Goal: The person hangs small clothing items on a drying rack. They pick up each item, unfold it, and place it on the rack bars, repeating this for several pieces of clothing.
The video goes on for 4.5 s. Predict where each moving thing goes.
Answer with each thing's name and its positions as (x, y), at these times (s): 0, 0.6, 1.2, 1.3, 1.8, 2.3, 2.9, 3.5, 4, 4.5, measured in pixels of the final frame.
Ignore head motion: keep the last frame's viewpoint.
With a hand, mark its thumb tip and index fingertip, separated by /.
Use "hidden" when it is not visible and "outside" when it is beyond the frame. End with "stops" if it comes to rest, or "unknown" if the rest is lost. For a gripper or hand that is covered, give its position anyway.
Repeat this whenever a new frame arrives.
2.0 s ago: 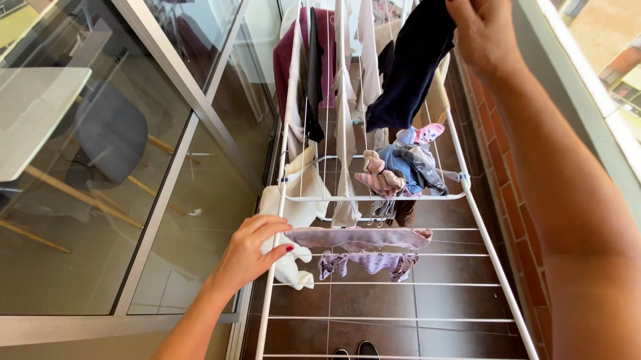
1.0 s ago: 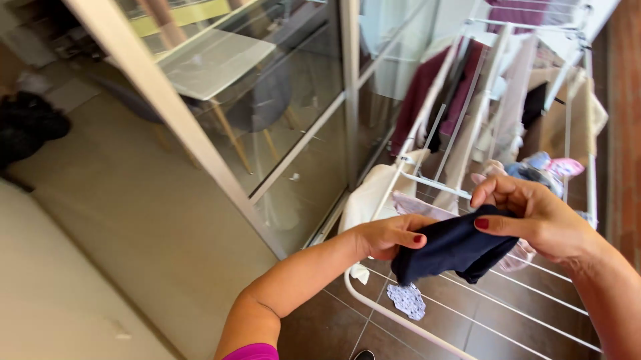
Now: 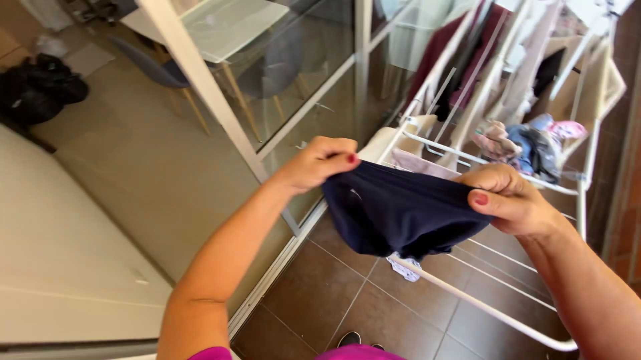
navy blue underwear: (401, 212) (370, 175) (327, 335) (343, 331) (392, 287) (393, 282) (345, 212) (412, 155) (365, 193) (403, 162)
dusty pink underwear: (423, 165) (423, 165) (423, 165) (423, 165) (423, 165) (423, 165) (423, 165) (486, 152) (506, 154) (498, 156)
left hand: (359, 157)/(331, 163) (216, 131)/(205, 156) (318, 270)/(324, 273) (344, 272)/(348, 281) (351, 277)/(331, 276) (355, 242)/(341, 243) (395, 161)/(400, 157) (390, 158)/(393, 154) (408, 160)/(414, 147) (395, 156)/(391, 157)
right hand: (475, 198)/(493, 209) (478, 193)/(508, 207) (330, 314)/(340, 311) (326, 298)/(330, 291) (439, 300)/(453, 309) (451, 309)/(452, 312) (543, 230)/(544, 225) (515, 209)/(518, 212) (552, 209)/(554, 212) (545, 201)/(551, 202)

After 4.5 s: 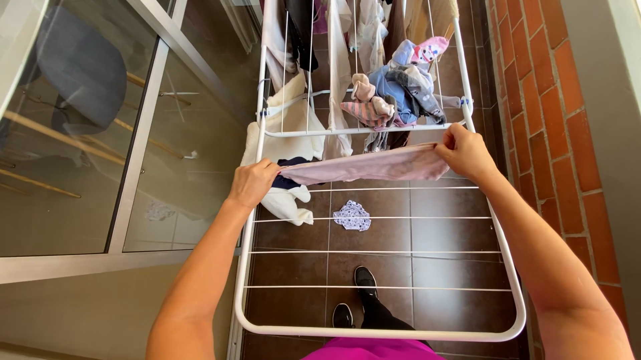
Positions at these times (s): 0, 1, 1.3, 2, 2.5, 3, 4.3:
navy blue underwear: (288, 172) (285, 188) (270, 204) (247, 219) (239, 283) (290, 260) (342, 210)
dusty pink underwear: (366, 166) (338, 173) (341, 172) (368, 171) (353, 189) stops
left hand: (277, 170)/(273, 174) (272, 167)/(270, 169) (283, 166)/(277, 167) (236, 205)/(231, 200) (245, 260)/(220, 267) (137, 227)/(123, 236) (184, 166)/(173, 159)
right hand: (438, 149)/(445, 146) (393, 164)/(391, 161) (381, 162)/(381, 160) (317, 177)/(315, 174) (263, 273)/(274, 269) (450, 205)/(463, 214) (500, 170)/(502, 142)

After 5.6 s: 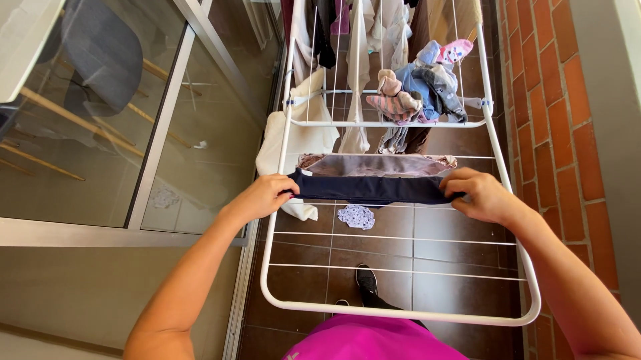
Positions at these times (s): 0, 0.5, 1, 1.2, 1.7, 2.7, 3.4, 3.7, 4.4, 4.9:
navy blue underwear: (371, 189) (363, 184) (364, 191) (368, 189) (367, 192) (388, 226) stops
lilac floral underwear: (356, 216) (356, 216) (356, 216) (356, 216) (356, 216) (356, 216) (356, 216) (356, 216) (341, 201) (329, 304)
left hand: (288, 194)/(297, 194) (298, 196)/(303, 197) (295, 186)/(292, 186) (294, 188)/(290, 188) (291, 188)/(288, 187) outside outside (346, 346)/(347, 344) (340, 314)/(339, 312) (350, 351)/(355, 329)
right hand: (459, 202)/(450, 199) (438, 198)/(432, 199) (436, 190)/(436, 187) (442, 191)/(442, 187) (443, 194)/(441, 190) (472, 277)/(471, 274) (381, 295)/(379, 295) (373, 246)/(372, 247) (350, 201)/(354, 199) (346, 270)/(338, 276)

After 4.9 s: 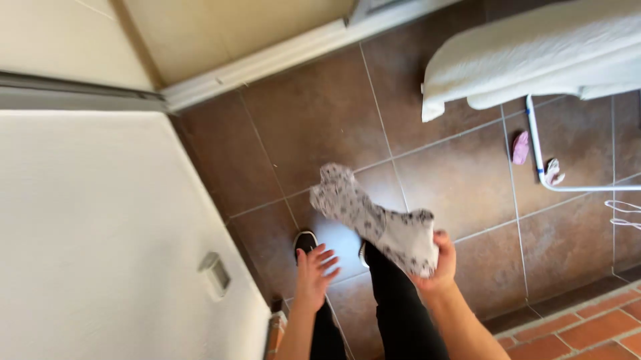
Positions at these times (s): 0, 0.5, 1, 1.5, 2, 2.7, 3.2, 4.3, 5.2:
lilac floral underwear: (376, 222) (286, 249) outside hidden hidden hidden hidden hidden hidden
left hand: (299, 252)/(325, 247) (288, 249)/(317, 223) outside unknown
right hand: (432, 236)/(415, 221) (373, 289)/(379, 281) outside outside unknown

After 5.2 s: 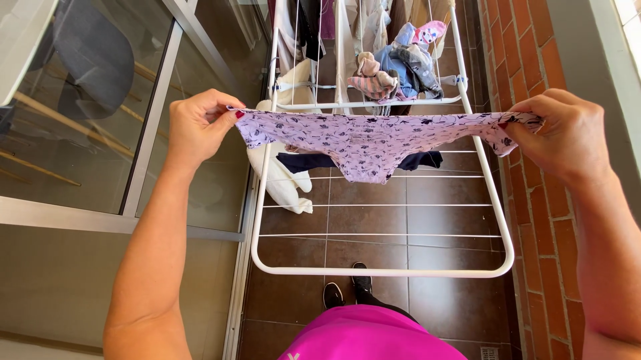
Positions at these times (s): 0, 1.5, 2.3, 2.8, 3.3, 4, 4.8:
lilac floral underwear: (371, 140) (372, 159) (364, 183) (363, 189) (359, 185) (354, 187) (372, 190)
left hand: (239, 110)/(242, 109) (258, 147)/(266, 147) (272, 194)/(282, 202) (333, 188)/(331, 183) (316, 176)/(318, 178) (296, 178)/(294, 174) (322, 194)/(318, 186)
right hand: (512, 121)/(514, 113) (497, 155)/(492, 149) (463, 192)/(449, 190) (407, 184)/(409, 182) (403, 181)/(404, 181) (422, 200)/(431, 193) (406, 188)/(408, 193)

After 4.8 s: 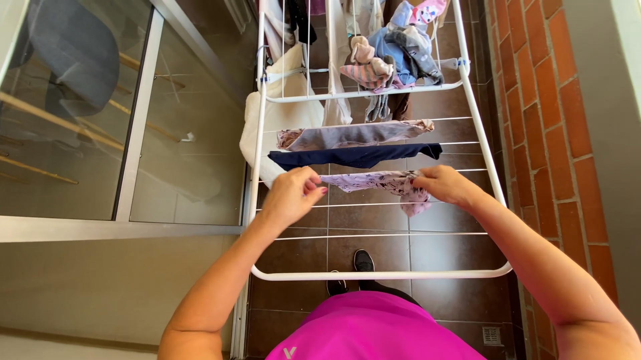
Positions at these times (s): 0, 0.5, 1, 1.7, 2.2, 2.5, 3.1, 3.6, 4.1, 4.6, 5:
lilac floral underwear: (376, 184) (393, 224) (354, 225) (338, 240) (354, 210) (375, 199) (388, 185) (406, 190) (412, 159) (429, 186) (403, 188)
left hand: (323, 191)/(319, 182) (366, 185)/(394, 193) (366, 214)/(369, 209) (323, 249)/(327, 229) (300, 205)/(288, 209) (299, 195)/(300, 179) (243, 147)/(237, 155) (279, 172)/(272, 175) (243, 175)/(235, 171) (275, 179)/(262, 175) (237, 215)/(232, 207)
right hand: (410, 181)/(413, 185) (405, 235)/(398, 252) (397, 244)/(396, 253) (380, 233)/(389, 234) (427, 214)/(429, 193) (484, 182)/(479, 178) (564, 192)/(540, 176) (588, 174)/(578, 165) (609, 142)/(622, 129) (625, 151)/(607, 142) (627, 142)/(620, 139)

